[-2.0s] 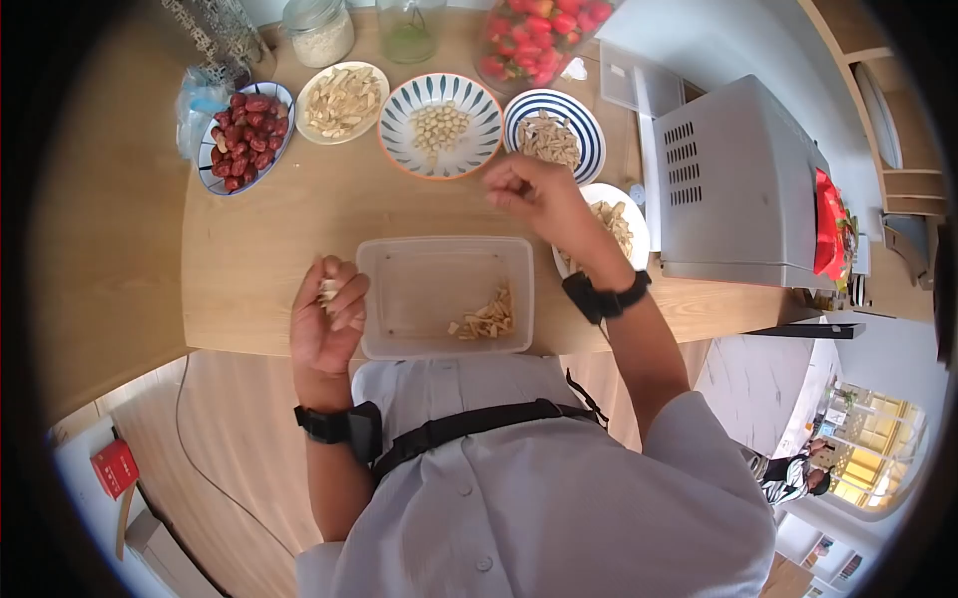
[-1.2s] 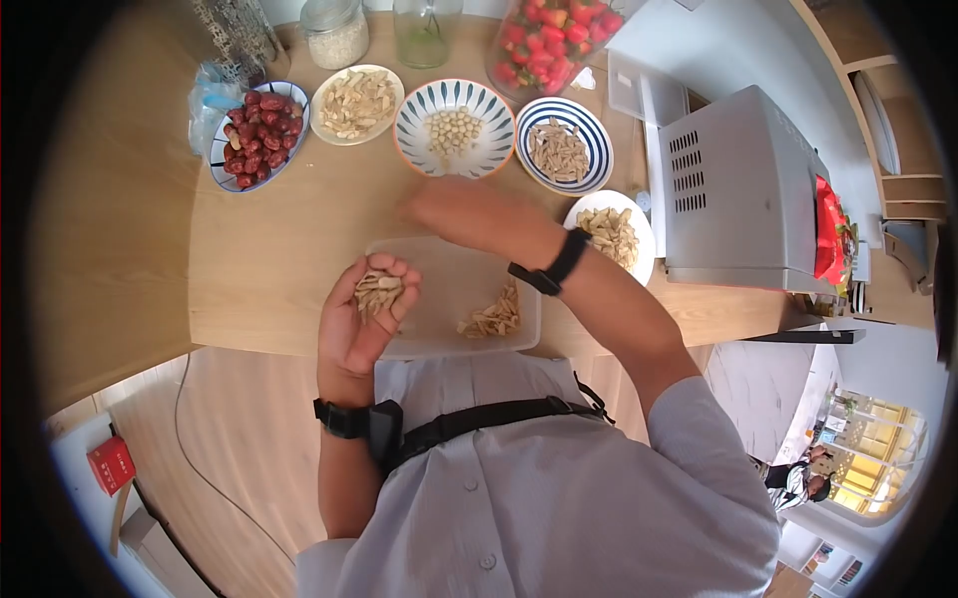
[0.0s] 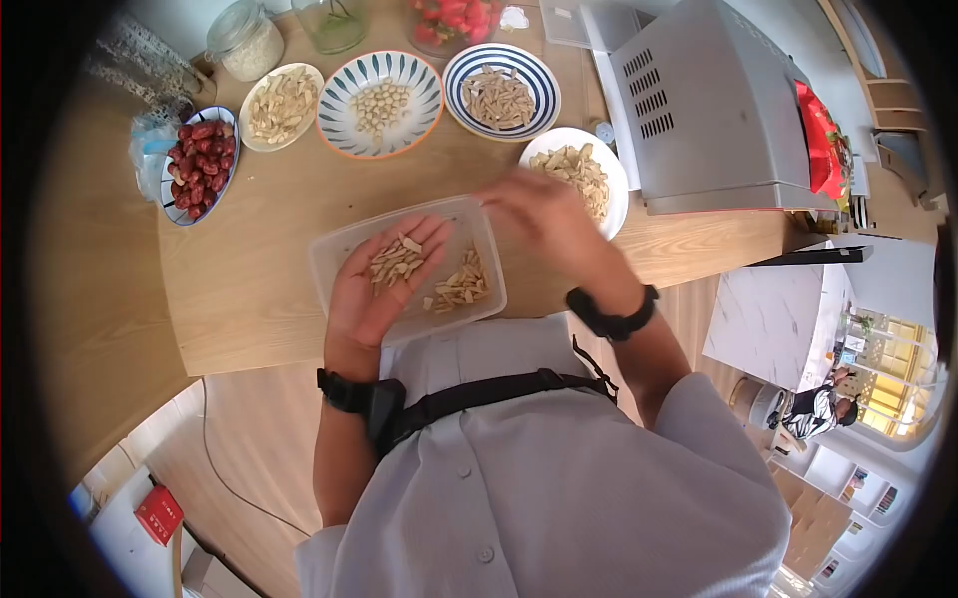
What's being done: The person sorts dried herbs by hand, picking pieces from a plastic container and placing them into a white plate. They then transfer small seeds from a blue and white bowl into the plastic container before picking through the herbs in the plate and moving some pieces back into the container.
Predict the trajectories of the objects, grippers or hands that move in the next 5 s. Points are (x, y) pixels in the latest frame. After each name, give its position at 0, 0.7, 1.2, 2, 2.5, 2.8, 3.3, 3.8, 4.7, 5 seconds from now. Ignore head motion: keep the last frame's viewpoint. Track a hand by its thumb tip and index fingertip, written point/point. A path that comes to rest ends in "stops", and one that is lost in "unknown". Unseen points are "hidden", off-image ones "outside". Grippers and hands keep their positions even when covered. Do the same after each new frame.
left hand: (380, 229)/(423, 217) (363, 228)/(396, 219) (371, 234)/(393, 224) (371, 232)/(400, 218) (367, 236)/(399, 218) (371, 237)/(406, 220) (376, 236)/(405, 226) (376, 237)/(400, 227) (378, 234)/(417, 221) (377, 233)/(417, 219)
right hand: (495, 214)/(486, 201) (413, 265)/(393, 253) (413, 271)/(395, 259) (423, 254)/(411, 243) (418, 267)/(402, 251) (417, 254)/(408, 241) (423, 253)/(408, 236) (418, 253)/(402, 239) (439, 264)/(427, 251) (443, 261)/(423, 244)

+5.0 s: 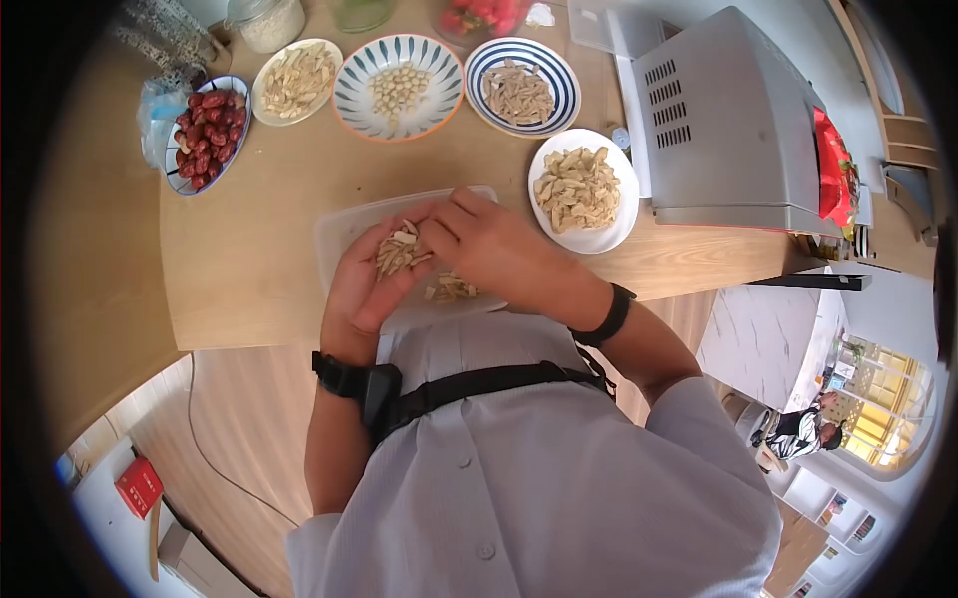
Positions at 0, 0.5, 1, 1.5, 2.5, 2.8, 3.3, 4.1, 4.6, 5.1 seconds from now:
left hand: (386, 218)/(428, 206) (389, 217)/(435, 199) (365, 222)/(399, 208) (379, 218)/(412, 209) (386, 221)/(417, 213) (386, 224)/(414, 216) (382, 225)/(414, 216) (363, 204)/(418, 194) (364, 211)/(406, 208) (364, 209)/(416, 202)
right hand: (452, 251)/(434, 232) (533, 95)/(533, 84) (427, 235)/(402, 217) (428, 244)/(411, 230) (436, 246)/(412, 232) (435, 243)/(411, 229) (439, 240)/(421, 224) (443, 213)/(432, 197) (425, 260)/(410, 246) (429, 245)/(408, 229)

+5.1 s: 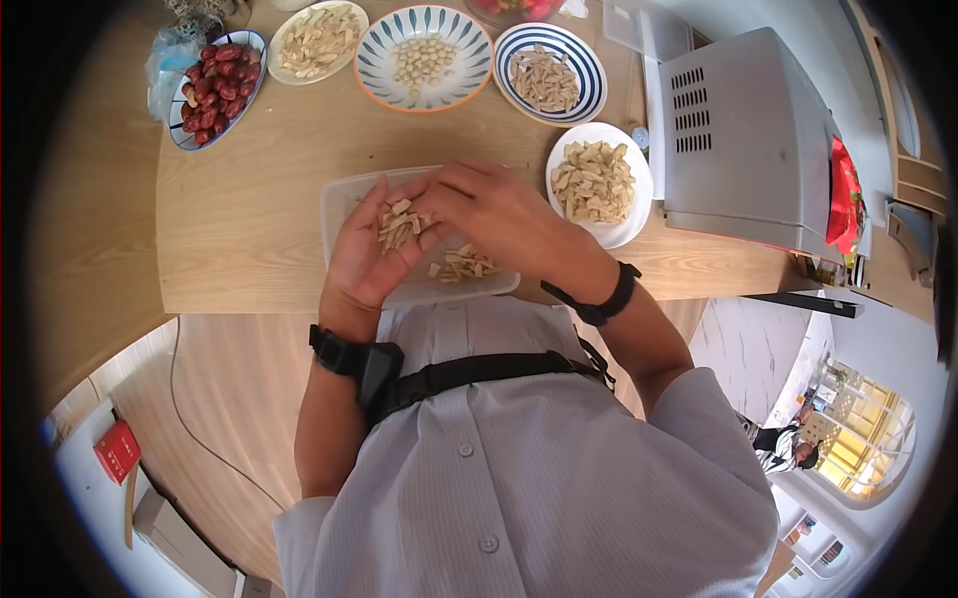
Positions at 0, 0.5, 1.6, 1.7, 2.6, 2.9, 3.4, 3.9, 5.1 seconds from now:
left hand: (378, 177)/(434, 176) (380, 175)/(442, 174) (389, 180)/(436, 177) (391, 178)/(443, 173) (355, 175)/(427, 172) (357, 175)/(427, 171) (383, 174)/(447, 173) (389, 183)/(423, 179) (372, 165)/(443, 162)
right hand: (446, 222)/(426, 203) (454, 222)/(435, 207) (495, 176)/(479, 160) (543, 110)/(533, 95) (436, 232)/(409, 216) (413, 239)/(392, 222) (423, 246)/(407, 242) (421, 222)/(413, 204) (494, 144)/(479, 125)

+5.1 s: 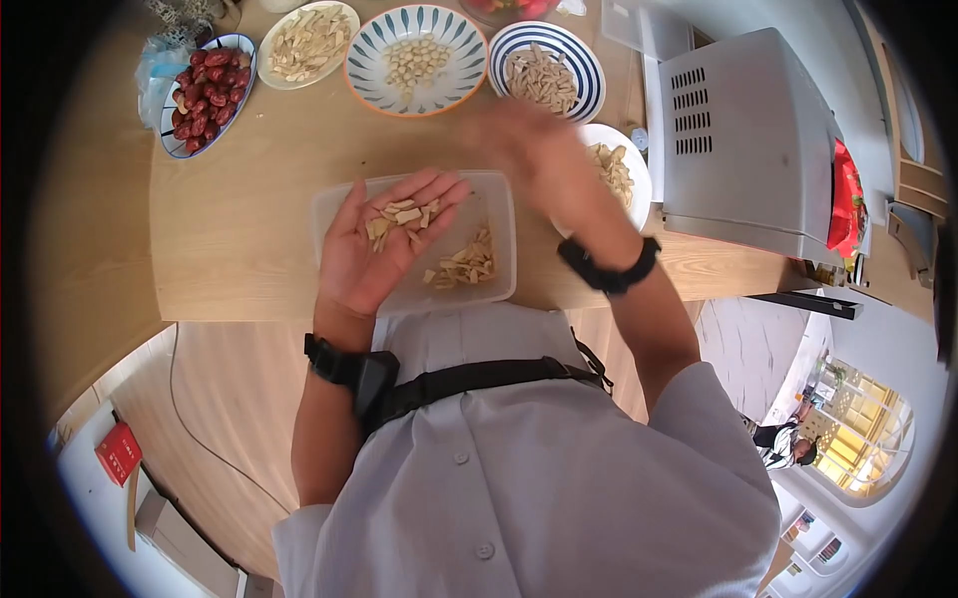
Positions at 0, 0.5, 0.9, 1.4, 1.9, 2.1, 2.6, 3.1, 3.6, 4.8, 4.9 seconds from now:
handful of dried herb slices: (401, 221) (387, 226) (374, 232) (381, 229) (387, 226) (407, 219) (402, 209) (386, 227) (393, 225) (383, 234) (401, 220)
left hand: (362, 175)/(435, 170) (355, 182)/(422, 176) (349, 176)/(440, 178) (357, 174)/(448, 177) (366, 187)/(431, 185) (387, 185)/(448, 176) (353, 169)/(435, 161) (343, 181)/(414, 178) (347, 183)/(416, 180) (343, 185)/(416, 187) (347, 183)/(423, 184)
right hand: (488, 151)/(472, 131) (426, 242)/(414, 235) (406, 252)/(390, 241) (409, 253)/(393, 239) (418, 228)/(410, 211) (521, 116)/(520, 104) (550, 76)/(546, 65) (420, 226)/(397, 213) (412, 225)/(403, 215) (412, 226)/(406, 216) (429, 200)/(428, 192)

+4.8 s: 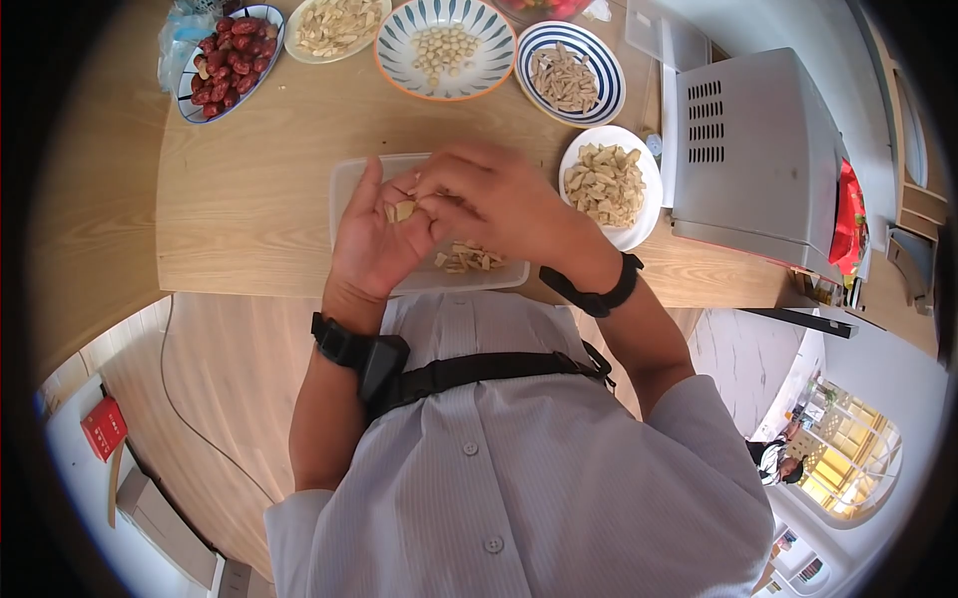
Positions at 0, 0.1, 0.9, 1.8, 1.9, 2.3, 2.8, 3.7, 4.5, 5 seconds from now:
handful of dried herb slices: (404, 209) (424, 197) (427, 203) (421, 208) (422, 212) (430, 220) (578, 199) (663, 187) hidden hidden
left hand: (368, 158)/(444, 164) (371, 156)/(450, 162) (407, 172)/(454, 163) (375, 167)/(450, 171) (374, 170)/(449, 178) (405, 173)/(464, 173) (596, 170)/(606, 182) (661, 153)/(658, 163) (673, 179)/(669, 171) (662, 152)/(667, 153)
right hand: (437, 202)/(432, 191) (457, 178)/(457, 169) (589, 79)/(586, 74) (450, 232)/(438, 194) (449, 229)/(433, 196) (503, 225)/(503, 203) (671, 225)/(676, 224) (664, 222)/(669, 218) (667, 217)/(670, 205) (662, 215)/(661, 197)

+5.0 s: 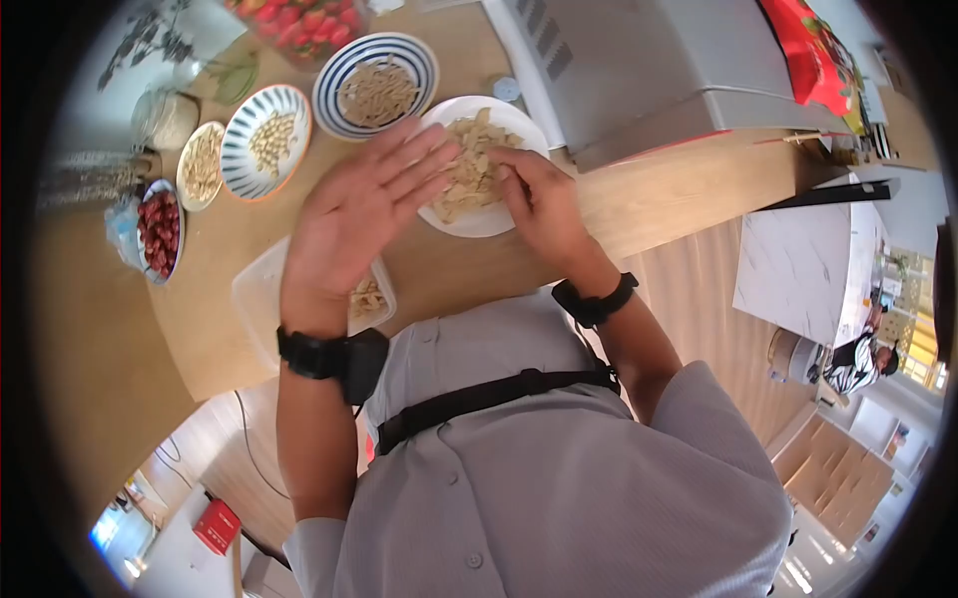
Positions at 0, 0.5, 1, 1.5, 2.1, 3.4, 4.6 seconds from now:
handful of dried herb slices: hidden hidden hidden hidden (335, 284) (295, 293) (290, 300)
left hand: (359, 143)/(419, 117) (221, 304)/(243, 265) (234, 284)/(260, 252) (238, 279)/(263, 245) (268, 271)/(296, 249) (277, 268)/(294, 256) (278, 265)/(292, 254)
right hand: (508, 170)/(495, 153) (343, 301)/(329, 295) (364, 284)/(349, 267) (354, 292)/(342, 274) (343, 282)/(336, 277) (303, 292)/(272, 286) (292, 307)/(269, 301)

